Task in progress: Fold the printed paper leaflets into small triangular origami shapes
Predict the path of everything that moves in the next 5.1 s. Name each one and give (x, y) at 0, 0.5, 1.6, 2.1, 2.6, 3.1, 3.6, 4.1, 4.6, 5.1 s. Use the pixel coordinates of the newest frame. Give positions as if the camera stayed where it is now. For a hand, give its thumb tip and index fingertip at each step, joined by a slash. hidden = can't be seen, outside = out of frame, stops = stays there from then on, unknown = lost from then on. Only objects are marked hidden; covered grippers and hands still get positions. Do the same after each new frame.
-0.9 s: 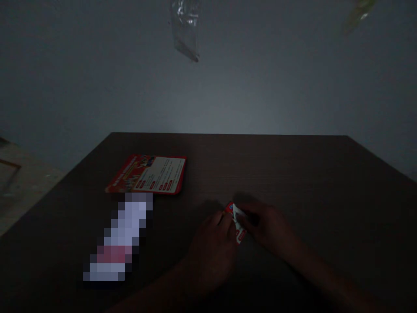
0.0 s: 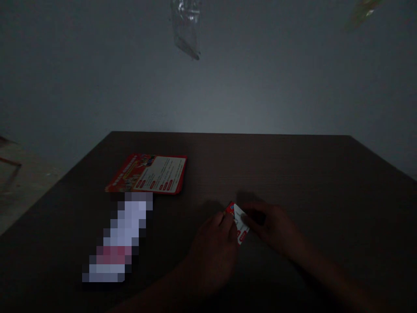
left hand: (237, 243)/(237, 232) (240, 241)/(241, 226) (238, 241)/(240, 225) (237, 241)/(240, 224) (237, 241)/(240, 226) (244, 242)/(241, 227) (241, 240)/(240, 227) (243, 244)/(240, 227) (237, 241)/(242, 229) (238, 239)/(244, 221)
right hand: (245, 217)/(239, 213) (246, 218)/(240, 212) (249, 217)/(247, 214) (251, 218)/(248, 215) (255, 217)/(253, 214) (259, 217)/(254, 212) (257, 219)/(250, 216) (253, 223)/(244, 219) (253, 220)/(243, 215) (255, 217)/(248, 215)

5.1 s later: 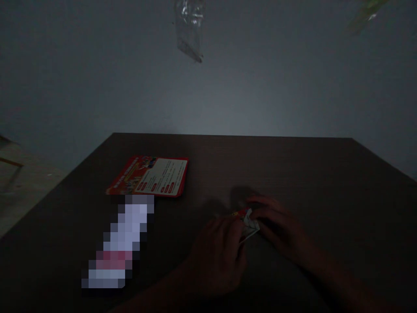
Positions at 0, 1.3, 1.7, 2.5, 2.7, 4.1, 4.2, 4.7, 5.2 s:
folded red and white paper leaflet: (244, 224) (250, 239) (239, 226) (230, 217) (231, 216) (236, 220) stops
left hand: (242, 245)/(247, 226) (245, 249)/(245, 247) (236, 241)/(237, 237) (218, 229)/(222, 228) (219, 227)/(220, 229) (223, 225)/(222, 228) stops
right hand: (258, 222)/(251, 220) (255, 221)/(246, 199) (256, 224)/(243, 212) (248, 229)/(237, 223) (250, 227)/(240, 223) (247, 218)/(248, 223) stops

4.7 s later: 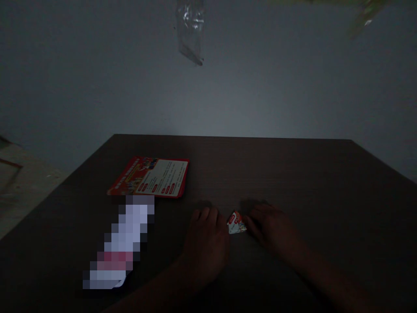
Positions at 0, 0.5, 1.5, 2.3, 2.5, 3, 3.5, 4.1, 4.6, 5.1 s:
left hand: (225, 228)/(223, 229) (226, 228)/(223, 229) (232, 235)/(238, 220) (233, 237)/(239, 222) (235, 238)/(242, 223) (237, 244)/(244, 234) (236, 242)/(243, 234) (235, 240)/(244, 231) (232, 228)/(234, 223) (236, 228)/(230, 221)

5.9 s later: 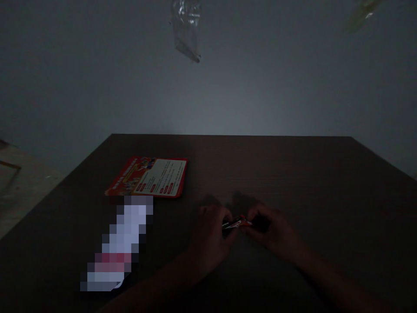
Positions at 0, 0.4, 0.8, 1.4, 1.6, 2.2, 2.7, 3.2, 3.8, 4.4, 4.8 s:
folded red and white paper leaflet: (237, 223) (240, 222) (242, 218) (242, 218) (243, 218) (245, 220) (242, 219) (246, 214) (247, 211) (238, 215) (238, 217)
left hand: (232, 230)/(232, 224) (238, 231)/(231, 221) (238, 229)/(231, 219) (240, 229)/(236, 219) (240, 227)/(238, 225) (239, 225)/(233, 228) (241, 228)/(231, 226) (239, 228)/(228, 224) (234, 224)/(222, 225) (240, 226)/(224, 222) (237, 226)/(222, 225)
right hand: (244, 227)/(249, 225) (244, 230)/(246, 218) (246, 229)/(249, 214) (247, 229)/(245, 214) (248, 225)/(248, 223) (247, 222)/(251, 225) (246, 223)/(250, 227) (249, 218)/(253, 224) (253, 213)/(257, 221) (243, 225)/(246, 224) (244, 224)/(249, 219)

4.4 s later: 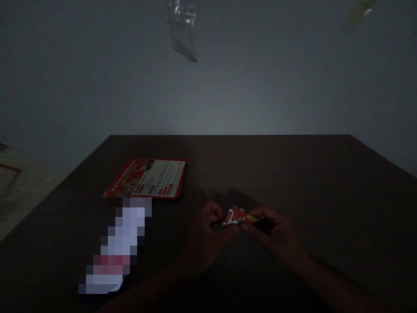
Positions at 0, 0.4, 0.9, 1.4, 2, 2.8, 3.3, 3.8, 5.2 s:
left hand: (239, 226)/(223, 222) (236, 227)/(221, 226) (235, 226)/(223, 221) (235, 224)/(220, 221) (231, 222)/(216, 221) (231, 221)/(214, 219) (237, 226)/(222, 215) (235, 228)/(232, 207) (234, 231)/(232, 208)
right hand: (242, 226)/(245, 225) (243, 224)/(248, 219) (244, 223)/(254, 218) (247, 221)/(265, 219) (248, 217)/(256, 212) (262, 208)/(257, 211) (256, 214)/(257, 235) (259, 210)/(260, 232) (257, 214)/(259, 238)

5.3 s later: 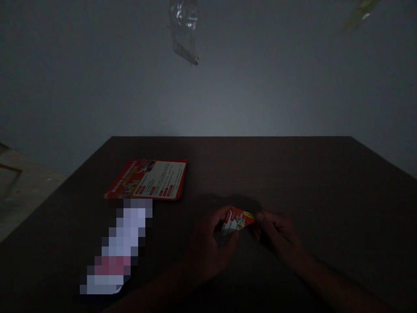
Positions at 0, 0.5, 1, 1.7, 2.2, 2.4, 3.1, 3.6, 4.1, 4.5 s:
left hand: (235, 234)/(231, 208) (234, 233)/(230, 207) (236, 238)/(232, 210) (238, 237)/(233, 213) (238, 233)/(233, 212) (238, 231)/(233, 211) (236, 227)/(232, 208) (229, 221)/(227, 206) stops
right hand: (257, 215)/(260, 240) (254, 220)/(260, 242) (254, 217)/(260, 240) (248, 228)/(251, 238) (249, 224)/(247, 212) (249, 223)/(252, 211) (234, 246)/(246, 200) (236, 245)/(247, 202) (247, 230)/(248, 207) (252, 218)/(249, 215)

